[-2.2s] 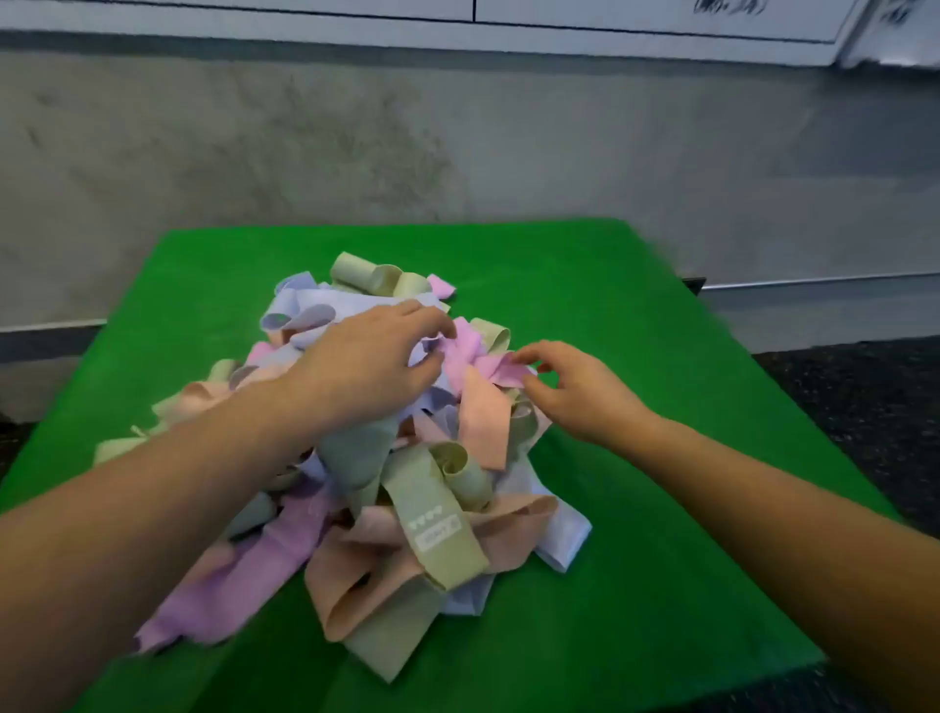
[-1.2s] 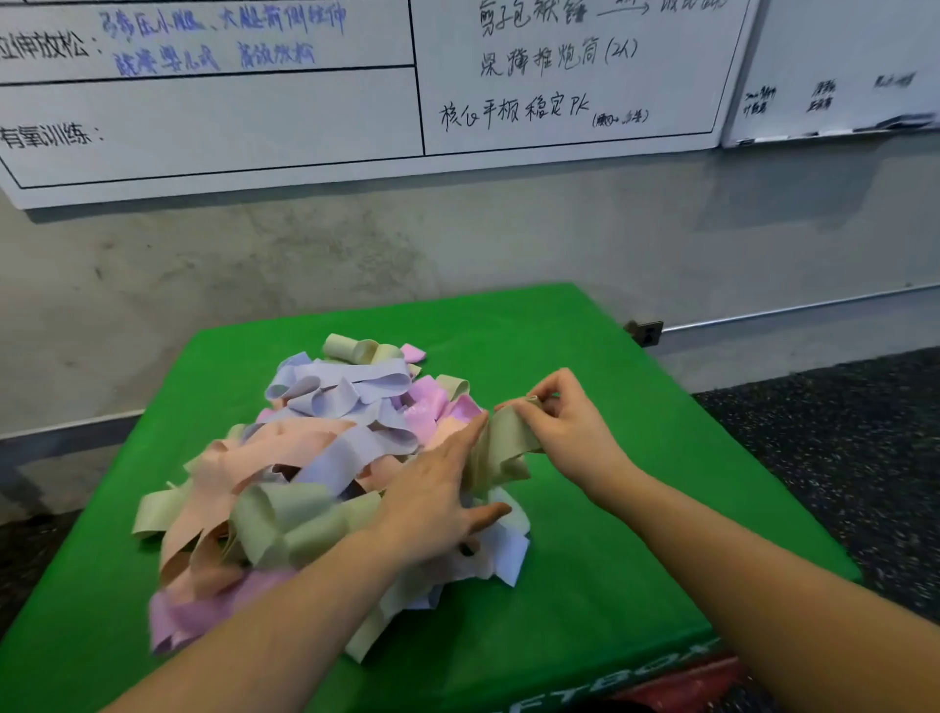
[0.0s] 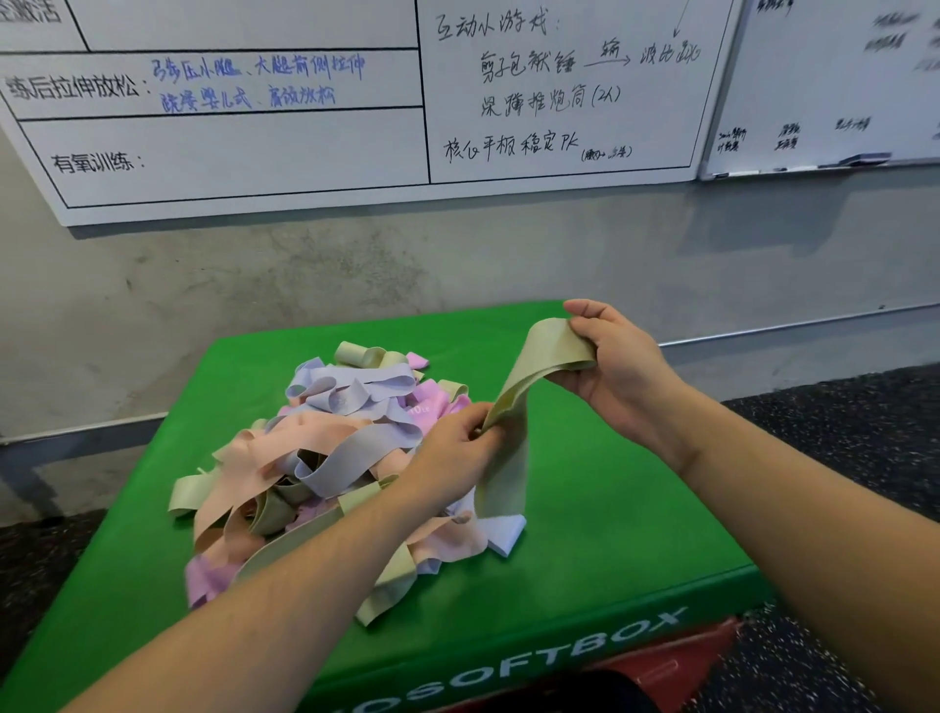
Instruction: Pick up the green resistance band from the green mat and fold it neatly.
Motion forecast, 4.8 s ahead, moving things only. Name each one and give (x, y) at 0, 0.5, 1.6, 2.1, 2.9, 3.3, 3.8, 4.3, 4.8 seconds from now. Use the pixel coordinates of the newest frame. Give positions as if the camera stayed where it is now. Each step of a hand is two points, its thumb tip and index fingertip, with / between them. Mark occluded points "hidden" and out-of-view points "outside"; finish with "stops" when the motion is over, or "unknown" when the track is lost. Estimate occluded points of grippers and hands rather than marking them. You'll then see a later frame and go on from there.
light green resistance band: (517, 394) (492, 485) (508, 483) (556, 501) (589, 442) (588, 465) (587, 494) (590, 481) (581, 487)
left hand: (509, 421)/(519, 429) (490, 483)/(489, 491) (467, 466)/(496, 421) (553, 424)/(525, 395) (568, 345)/(586, 352) (546, 379)/(550, 377) (559, 407)/(557, 409) (554, 400)/(549, 397) (533, 415)/(531, 401)
right hand: (568, 322)/(563, 308) (581, 394)/(558, 391) (501, 481)/(514, 431) (558, 420)/(546, 420) (591, 468)/(583, 473) (612, 513)/(623, 476) (616, 533)/(612, 531) (636, 563)/(626, 559) (626, 561)/(618, 555)

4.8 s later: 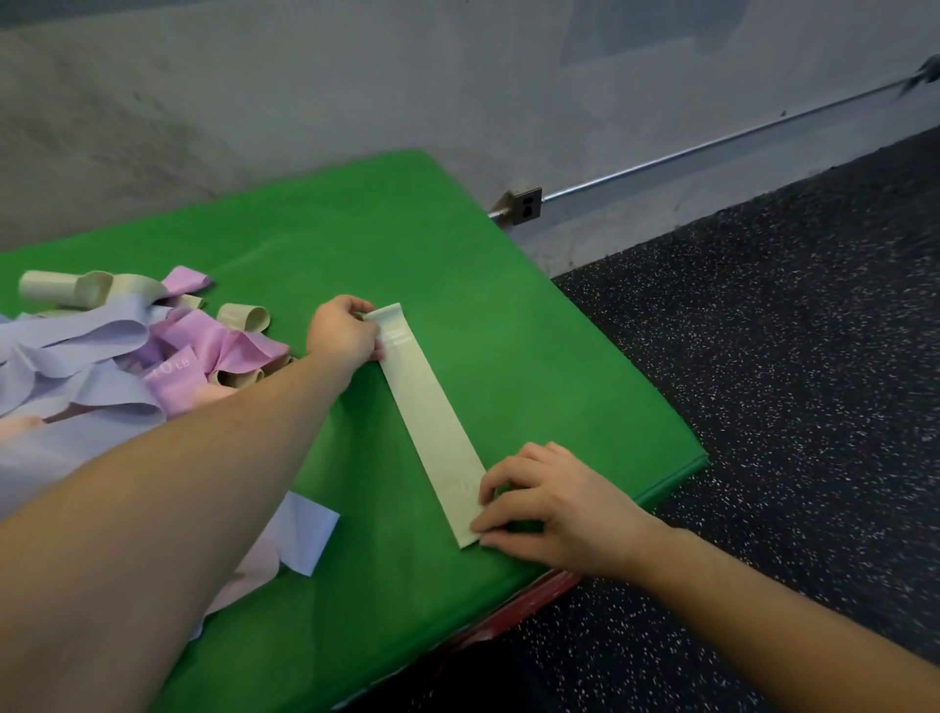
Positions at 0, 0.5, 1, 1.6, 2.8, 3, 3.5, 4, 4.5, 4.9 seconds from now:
light green resistance band: (432, 426) (425, 433) (353, 441) stops
peach resistance band: (247, 573) (247, 573) (247, 573) (247, 573) (247, 573) (247, 573) (161, 590) (68, 673) (23, 692) outside
left hand: (367, 332)/(365, 311) (345, 363)/(349, 343) (98, 583)/(108, 583) outside (24, 646)/(34, 556) (55, 651)/(20, 547) (63, 667)/(60, 581) outside (56, 600)/(32, 620) (9, 593)/outside
right hand: (481, 536)/(474, 524) (468, 545)/(454, 517) (314, 632)/(312, 582) (70, 679)/(58, 644) (138, 489)/(132, 494) (72, 533)/(159, 448) (143, 623)/(240, 499) (167, 523)/(212, 540) (171, 491)/(240, 503) (201, 511)/(219, 520)

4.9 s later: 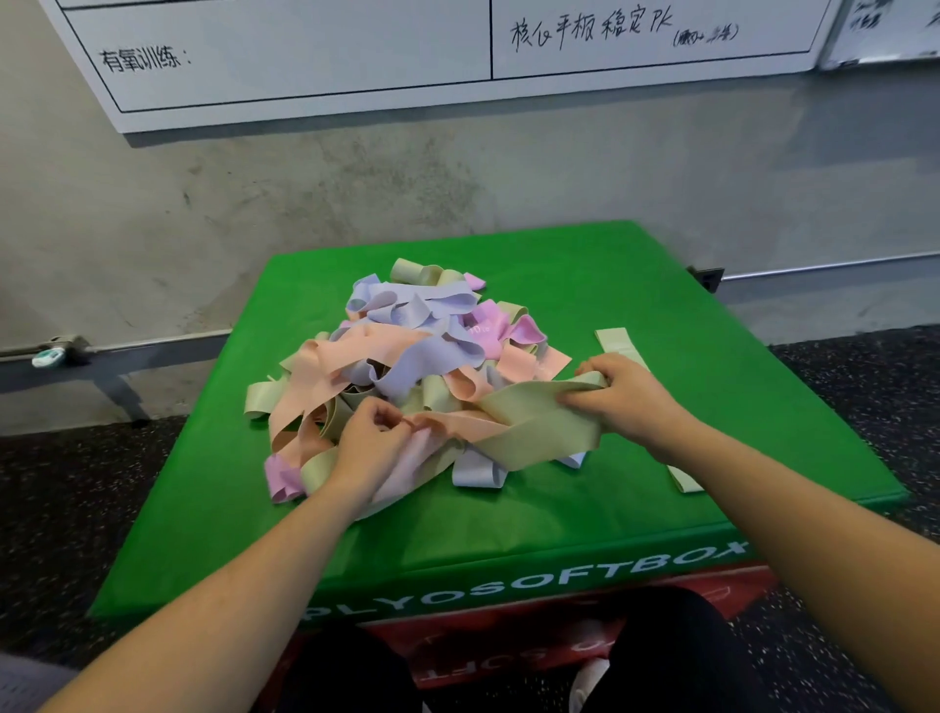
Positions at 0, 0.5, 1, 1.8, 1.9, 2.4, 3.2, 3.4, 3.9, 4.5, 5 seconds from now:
light green resistance band: (538, 420) (551, 406) (555, 439) (621, 405) (634, 409) (616, 421) (574, 453) (589, 457) (620, 451) (624, 450) (656, 433)
peach resistance band: (426, 445) (482, 441) (427, 480) (533, 563) stops
left hand: (416, 422)/(404, 422) (481, 472)/(483, 440) (438, 419)/(428, 416) (544, 427)/(540, 357) (581, 448)/(568, 357) (571, 426)/(562, 422) (559, 414)/(591, 341) (564, 418)/(577, 348) (561, 388)/(579, 374) (567, 352)/(593, 364) (628, 359)/(639, 358)
right hand: (560, 396)/(574, 401) (583, 368)/(567, 344) (533, 397)/(554, 358) (596, 390)/(599, 341) (601, 391)/(603, 342) (630, 359)/(626, 366) (568, 395)/(580, 402) (580, 399)/(593, 400) (605, 402)/(621, 395) (618, 378)/(630, 371) (648, 350)/(673, 348)

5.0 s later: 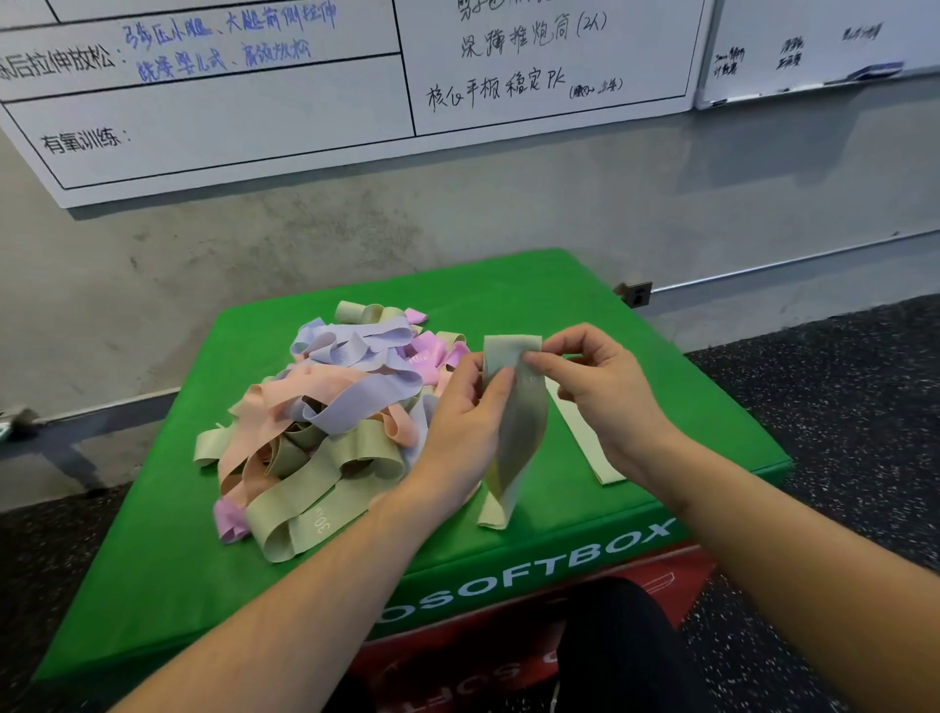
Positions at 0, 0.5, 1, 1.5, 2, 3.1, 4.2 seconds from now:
light green resistance band: (514, 423) (537, 396) (552, 381) (572, 392) (576, 405) (577, 413) (595, 459)
left hand: (510, 368)/(518, 366) (499, 321)/(515, 318) (510, 301)/(512, 305) (541, 329)/(535, 325) (539, 350)/(538, 338) (542, 352)/(534, 333) (294, 482)/(300, 468)
right hand: (525, 359)/(542, 355) (550, 408)/(545, 409) (594, 435)/(600, 407) (602, 446)/(594, 437) (625, 465)/(613, 466) (616, 477)/(608, 470) (446, 475)/(435, 463)

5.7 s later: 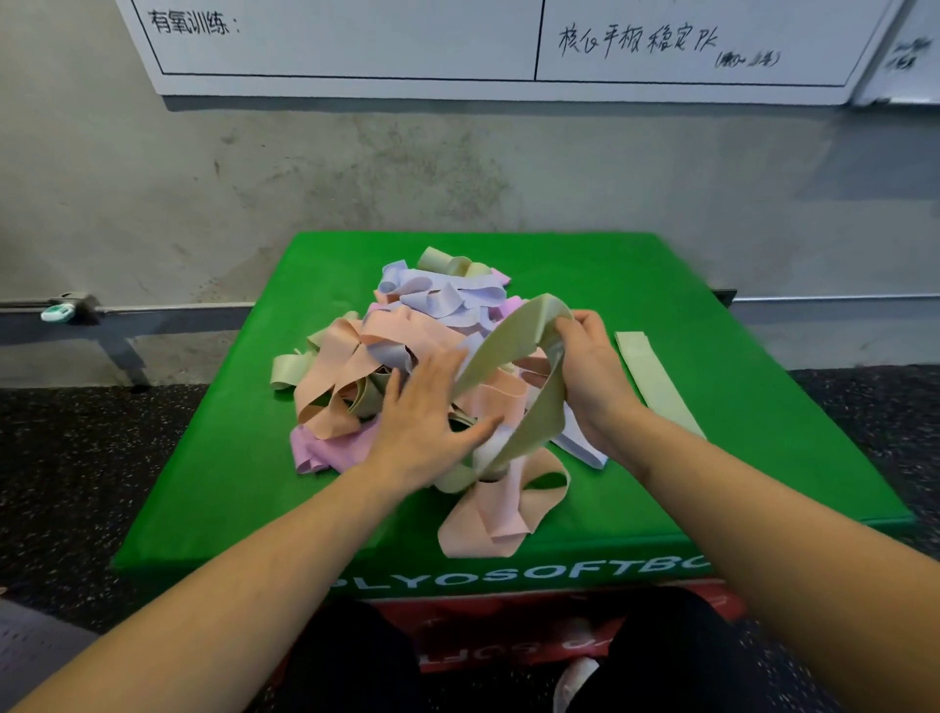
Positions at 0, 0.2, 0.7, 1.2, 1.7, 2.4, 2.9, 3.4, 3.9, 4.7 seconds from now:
light green resistance band: (517, 382) (542, 376) (580, 356) (595, 381) (602, 402) (637, 423) (659, 421) (624, 391) (589, 400) (584, 424)
peach resistance band: (502, 507) (502, 507) (474, 463) (460, 433) (474, 466) stops
left hand: (497, 410)/(466, 349) (513, 464)/(499, 417) (473, 452)/(456, 456) (441, 426)/(440, 410) (551, 405)/(539, 363) (613, 334)/(631, 340) (651, 359)/(671, 341) (604, 325)/(600, 308) (540, 329)/(542, 294) (504, 366)/(497, 335)
right hand: (557, 322)/(549, 329) (593, 316)/(584, 319) (647, 295)/(638, 296) (612, 322)/(603, 327) (617, 346)/(599, 348) (654, 365)/(659, 357) (668, 342)/(673, 339) (621, 449)/(633, 420) (656, 461)/(645, 468) (675, 462)/(661, 484)

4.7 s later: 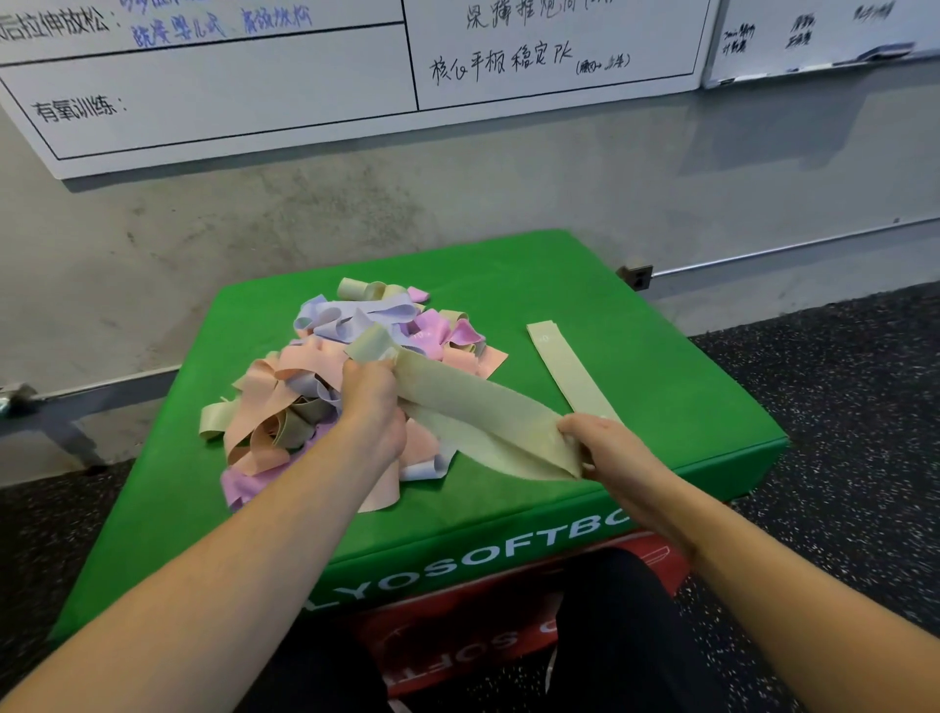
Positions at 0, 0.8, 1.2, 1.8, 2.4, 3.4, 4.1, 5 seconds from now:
light green resistance band: (470, 412) (496, 404) (527, 384) (577, 372) (578, 392) (568, 379) stops
left hand: (397, 374)/(386, 348) (414, 355)/(397, 335) (464, 329)/(475, 323) (540, 302)/(534, 298) (540, 330)/(533, 313) (480, 368)/(489, 364) (304, 460)/(317, 452) (281, 475)/(267, 431)
right hand: (555, 429)/(547, 451) (587, 451)/(571, 438) (613, 415)/(611, 396) (620, 436)/(614, 432) (621, 451)/(616, 444) (564, 410)/(554, 402) (424, 427)/(410, 423) (304, 432)/(296, 426)

